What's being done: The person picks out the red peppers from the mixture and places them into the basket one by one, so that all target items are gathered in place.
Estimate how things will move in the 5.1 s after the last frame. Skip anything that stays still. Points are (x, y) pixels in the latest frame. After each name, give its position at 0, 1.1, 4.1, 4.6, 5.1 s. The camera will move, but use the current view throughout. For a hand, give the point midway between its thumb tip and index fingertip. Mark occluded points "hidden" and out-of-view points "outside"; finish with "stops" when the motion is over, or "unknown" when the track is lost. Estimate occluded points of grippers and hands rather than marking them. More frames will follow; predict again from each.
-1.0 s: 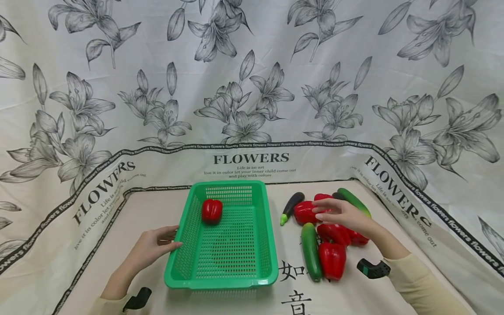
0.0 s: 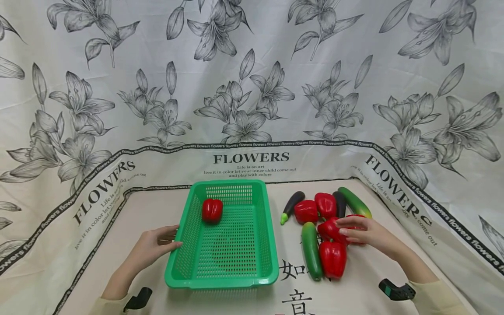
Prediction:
red bell pepper: (333, 260) (333, 260) hidden hidden (339, 245)
right hand: (350, 226) (358, 246) unknown

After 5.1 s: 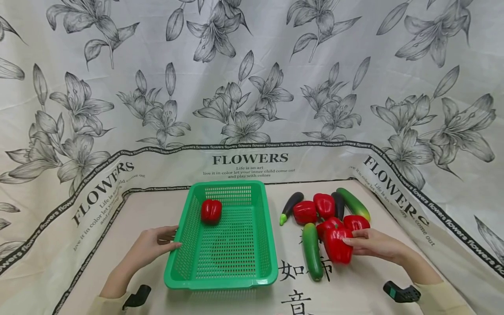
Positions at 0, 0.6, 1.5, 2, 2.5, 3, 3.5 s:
red bell pepper: (338, 245) (333, 235) (318, 222) (310, 215) (304, 211) (296, 207) (287, 203)
right hand: (358, 237) (352, 226) (337, 213) (330, 207) (323, 201) (315, 198) (305, 195)

